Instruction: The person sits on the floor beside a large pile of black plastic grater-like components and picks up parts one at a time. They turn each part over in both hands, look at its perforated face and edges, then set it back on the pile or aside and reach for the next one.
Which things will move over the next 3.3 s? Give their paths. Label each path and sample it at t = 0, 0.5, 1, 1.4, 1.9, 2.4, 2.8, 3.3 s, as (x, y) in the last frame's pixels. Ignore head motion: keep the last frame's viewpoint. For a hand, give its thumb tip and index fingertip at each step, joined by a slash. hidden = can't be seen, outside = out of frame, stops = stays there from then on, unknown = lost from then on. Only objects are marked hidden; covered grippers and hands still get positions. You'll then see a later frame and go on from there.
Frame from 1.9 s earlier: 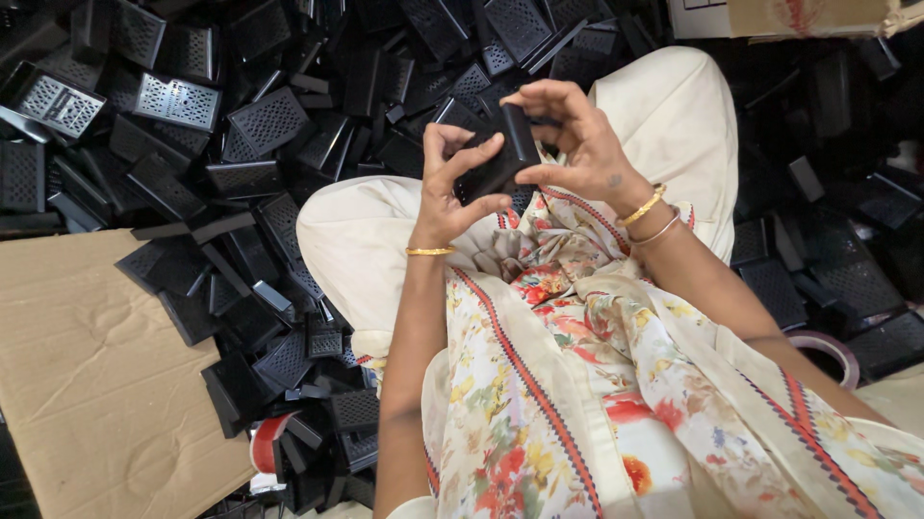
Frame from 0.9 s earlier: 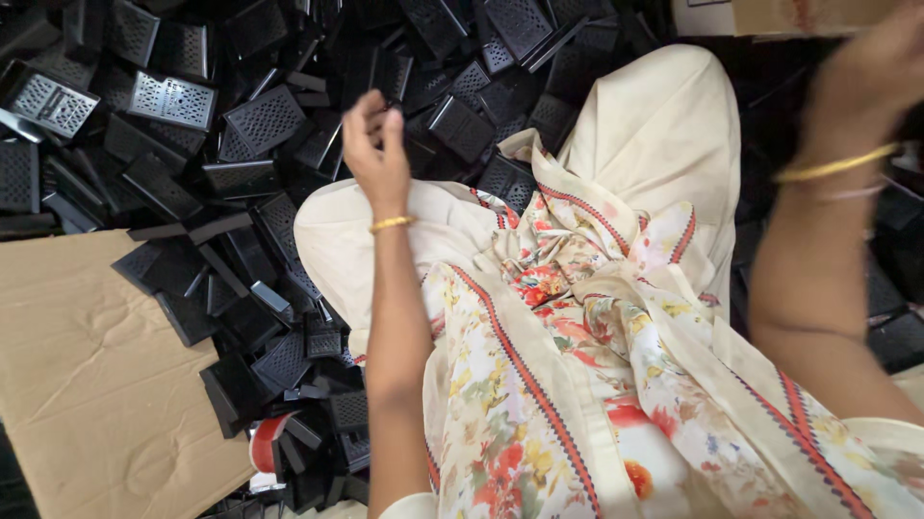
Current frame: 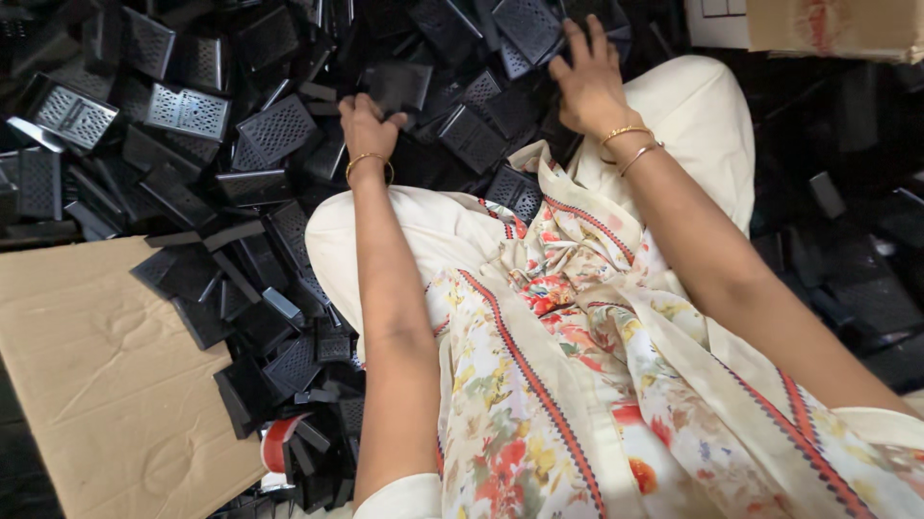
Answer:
black plastic cover: (396, 87) (370, 76) (342, 119) stops
black plastic grater half: (595, 26) (585, 22) (571, 114) (522, 198) (512, 190) (544, 144) (552, 130) (529, 130)
black plastic cover: hidden hidden hidden hidden hidden (422, 64) (480, 128) (509, 132)
left hand: (407, 112)/(378, 101) (394, 97)/(354, 83) (415, 112)/(414, 46) (400, 109)/(417, 59) (509, 129)/(508, 100) (445, 103)/(443, 85) (449, 134)/(445, 115) (527, 158)/(505, 125)
right hand: (572, 101)/(559, 71) (574, 110)/(569, 85) (558, 117)/(567, 70) (531, 171)/(519, 151) (528, 223)/(518, 180) (542, 159)/(535, 103) (565, 119)/(541, 86) (540, 140)/(529, 101)

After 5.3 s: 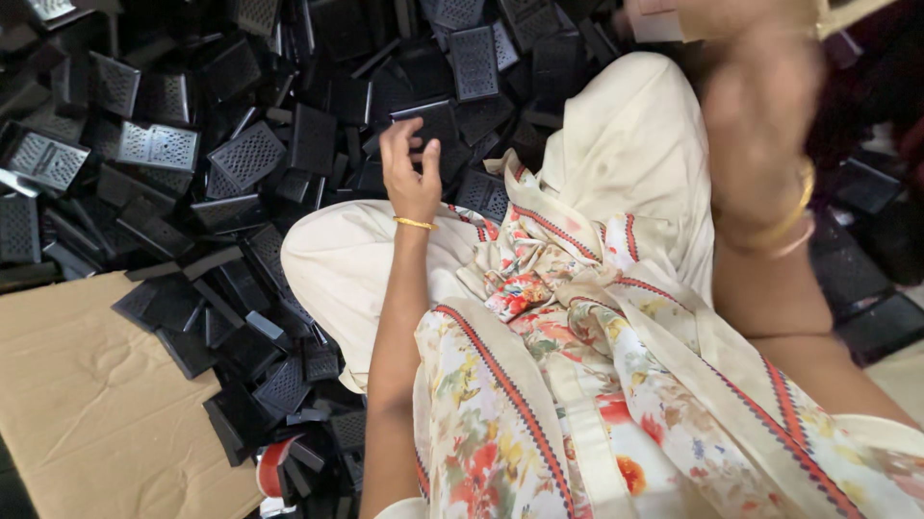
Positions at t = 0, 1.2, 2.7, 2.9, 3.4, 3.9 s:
left hand: (433, 142)/(420, 121) (427, 144)/(417, 128) (339, 156)/(303, 111) (342, 166)/(287, 119) (377, 137)/(378, 65) (388, 131)/(358, 70)
right hand: (734, 46)/(683, 15) outside (483, 157)/(475, 125) (469, 156)/(463, 137) (501, 184)/(495, 127) (500, 166)/(497, 109)

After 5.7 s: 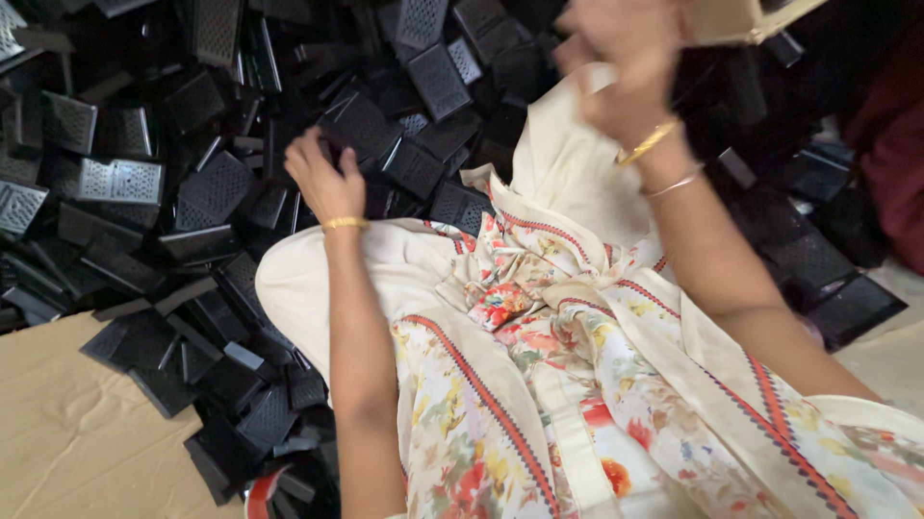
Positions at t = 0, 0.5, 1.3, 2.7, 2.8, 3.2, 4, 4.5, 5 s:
black plastic grater case: hidden hidden hidden (434, 122) (440, 126) (447, 167) (428, 154) (436, 132) (461, 180)
left hand: (352, 155)/(319, 130) (353, 162)/(320, 144) (327, 144)/(280, 108) (382, 138)/(376, 123) (384, 145)/(377, 128) (394, 139)/(388, 124) (452, 182)/(434, 137) (463, 177)/(434, 137) (388, 136)/(383, 117)

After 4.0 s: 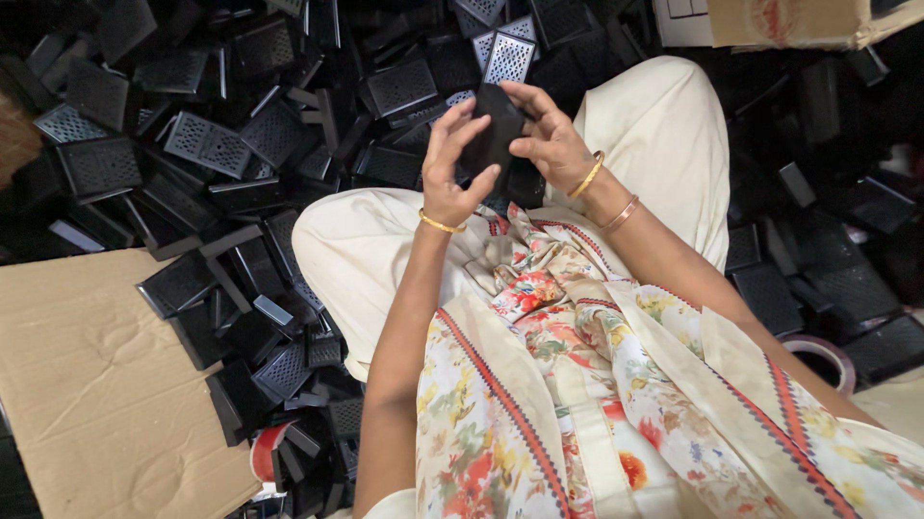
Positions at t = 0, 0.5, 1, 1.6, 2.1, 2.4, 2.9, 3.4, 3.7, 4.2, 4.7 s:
black plastic grater case: (491, 133) (499, 112) (504, 166) (476, 200) stops
black plastic grater case: hidden hidden (401, 85) (401, 91) (393, 106) (363, 95) (372, 108) (470, 120) (484, 126) (491, 120) (478, 96)
left hand: (495, 168)/(485, 120) (507, 163)/(486, 120) (436, 114)/(434, 94) (421, 110)/(387, 71) (411, 113)/(362, 94) (386, 102)/(339, 91) (397, 119)/(348, 96) (488, 152)/(452, 81) (491, 162)/(467, 90) (489, 163)/(478, 101) (468, 127)/(450, 103)
right hand: (511, 151)/(505, 87) (548, 97)/(540, 50) (518, 150)/(513, 129) (512, 88)/(487, 55) (493, 103)/(477, 70) (460, 148)/(456, 127) (482, 176)/(438, 133) (478, 114)/(468, 73) (479, 142)/(475, 78) (484, 125)/(480, 76) (505, 87)/(497, 68)

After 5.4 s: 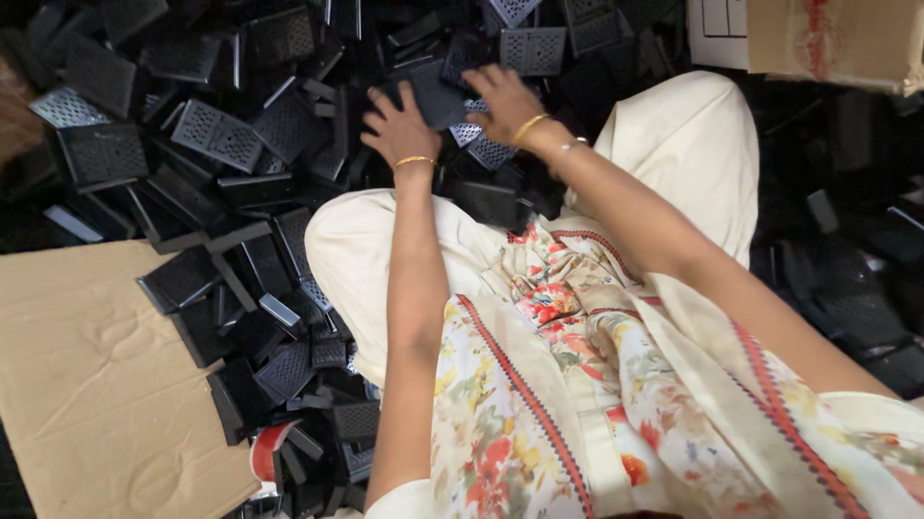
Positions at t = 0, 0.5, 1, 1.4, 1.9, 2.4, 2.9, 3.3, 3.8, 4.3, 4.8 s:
black plastic grater case: hidden (497, 68) (501, 59) (497, 148) (495, 143) (488, 151) (511, 117) (533, 202) (538, 224) stops
black plastic grater case: hidden hidden hidden hidden hidden hidden hidden hidden (368, 100) (371, 77) (371, 87)
left hand: (428, 130)/(400, 78) (462, 135)/(438, 94) (434, 126)/(410, 89) (494, 180)/(486, 106) (510, 185)/(474, 124) (493, 183)/(471, 145) (488, 147)/(475, 112) (428, 118)/(419, 99) (413, 135)/(378, 86) (396, 94)/(355, 71) (392, 99)/(346, 80)
right hand: (473, 121)/(468, 78) (482, 108)/(513, 93) (506, 105)/(505, 53) (513, 183)/(494, 109) (502, 184)/(490, 106) (494, 192)/(485, 122) (542, 108)/(528, 75) (543, 193)/(538, 162) (522, 90)/(507, 43) (514, 50)/(528, 9) (406, 147)/(437, 116)

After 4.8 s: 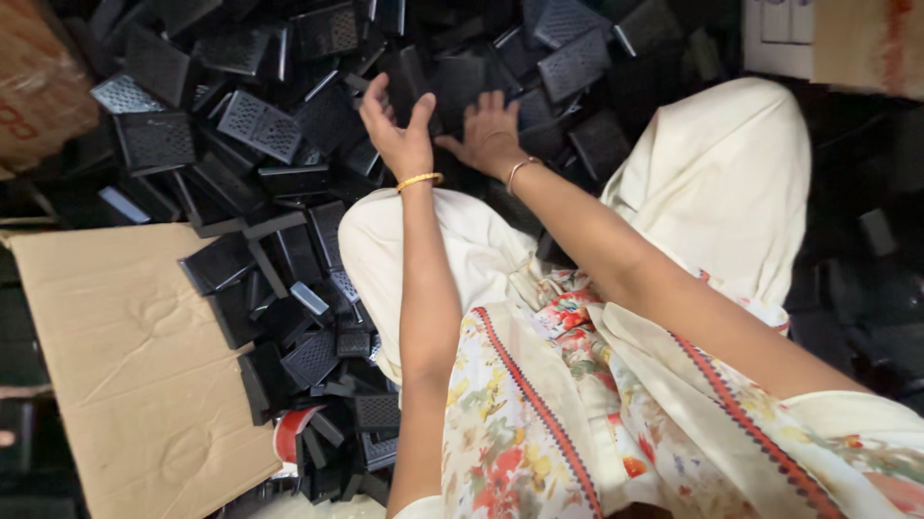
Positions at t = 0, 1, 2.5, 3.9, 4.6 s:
black plastic grater case: (527, 213) (527, 213) (527, 213) (509, 210) (507, 155)
black plastic grater case: (570, 230) (570, 230) (570, 230) (544, 252) (556, 194)
black plastic grater case: (409, 84) (514, 100) (558, 124) hidden hidden
left hand: (429, 96)/(384, 76) (528, 125)/(492, 73) (572, 177)/(553, 116) (499, 222)/(524, 193) (484, 154)/(499, 136)
right hand: (439, 144)/(470, 113) (523, 123)/(530, 56) (585, 105)/(577, 58) (526, 257)/(523, 182) (549, 188)/(553, 146)

